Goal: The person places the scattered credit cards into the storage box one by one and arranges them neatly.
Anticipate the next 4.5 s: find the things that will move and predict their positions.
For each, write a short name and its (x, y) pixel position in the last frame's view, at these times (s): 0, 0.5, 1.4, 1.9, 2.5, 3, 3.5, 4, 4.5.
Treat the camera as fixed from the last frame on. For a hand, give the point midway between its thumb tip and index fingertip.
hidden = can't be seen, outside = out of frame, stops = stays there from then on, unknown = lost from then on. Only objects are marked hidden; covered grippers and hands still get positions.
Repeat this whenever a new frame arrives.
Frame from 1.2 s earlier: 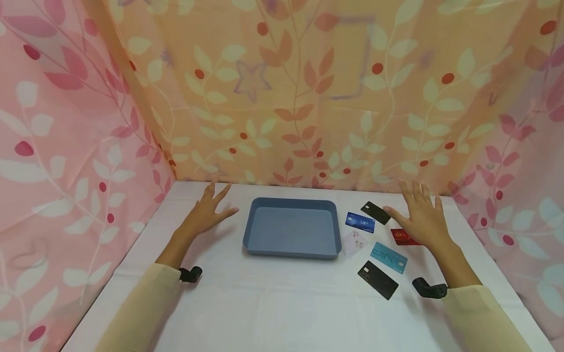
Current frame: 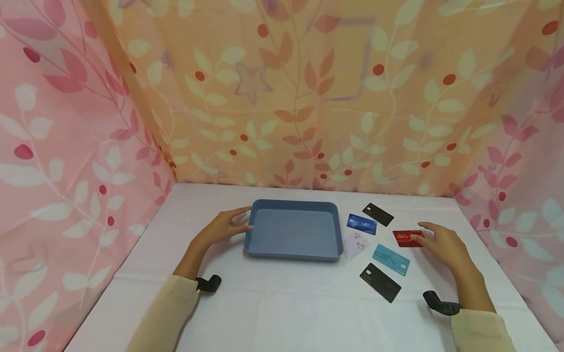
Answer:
red VIP card: (408, 239) (408, 239) (410, 238) (412, 239) (415, 241) (415, 242) (416, 232) (403, 221) (379, 221)
right hand: (416, 232) (414, 236) (411, 241) (413, 243) (420, 244) (424, 239) (427, 226) (417, 214) (392, 215)

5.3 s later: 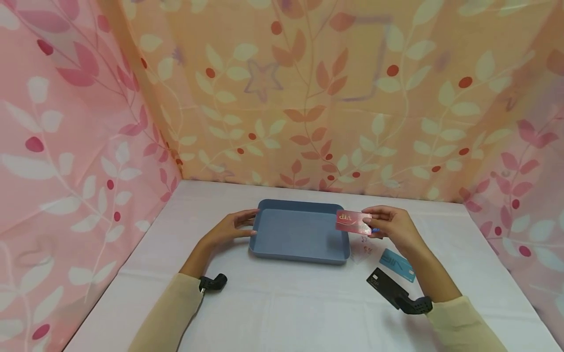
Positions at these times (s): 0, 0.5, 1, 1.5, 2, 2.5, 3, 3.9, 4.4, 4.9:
red VIP card: (354, 222) (339, 217) (321, 218) (303, 216) (287, 216) (279, 217) (276, 218) stops
right hand: (364, 215) (349, 211) (328, 210) (311, 209) (294, 208) (284, 210) stops

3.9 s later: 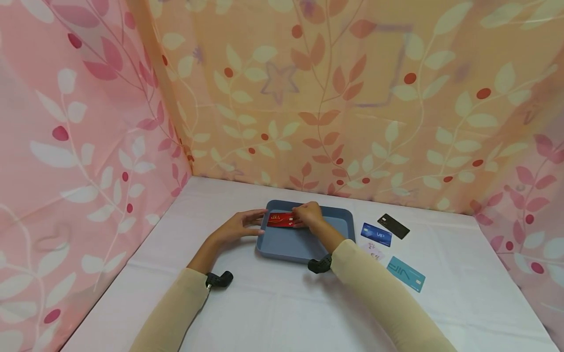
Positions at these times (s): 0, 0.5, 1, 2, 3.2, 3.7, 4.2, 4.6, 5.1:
right hand: (291, 212) (292, 213) (293, 214) (296, 211) (343, 232) (369, 239) (388, 248) (399, 256) (411, 267)

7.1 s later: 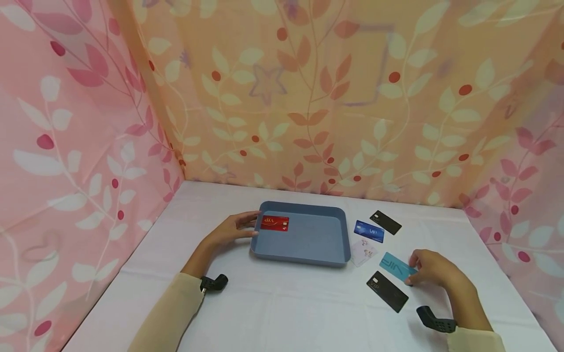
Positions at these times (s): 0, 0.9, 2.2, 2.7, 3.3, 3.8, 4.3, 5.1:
light blue VIP card: (398, 268) (400, 269) (404, 237) (402, 227) (389, 221) (375, 216) (361, 217) (339, 216)
right hand: (409, 276) (409, 273) (413, 239) (412, 230) (400, 220) (388, 215) (372, 214) (351, 213)

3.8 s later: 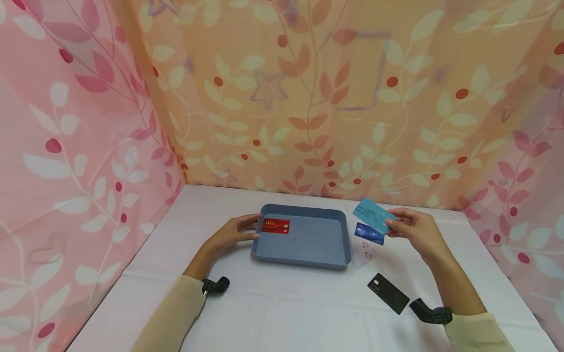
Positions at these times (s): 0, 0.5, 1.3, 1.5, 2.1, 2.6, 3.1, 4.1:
light blue VIP card: (375, 216) (361, 217) (341, 216) (337, 217) (323, 220) (313, 222) (307, 224) (303, 226)
right hand: (388, 217) (372, 216) (351, 214) (347, 215) (331, 215) (321, 218) (314, 220) (312, 223)

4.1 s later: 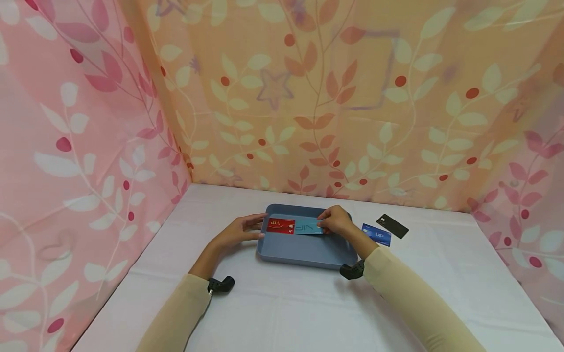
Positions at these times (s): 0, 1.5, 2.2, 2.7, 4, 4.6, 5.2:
right hand: (317, 224) (316, 225) (317, 225) (322, 218) (362, 231) (380, 252) (391, 267)

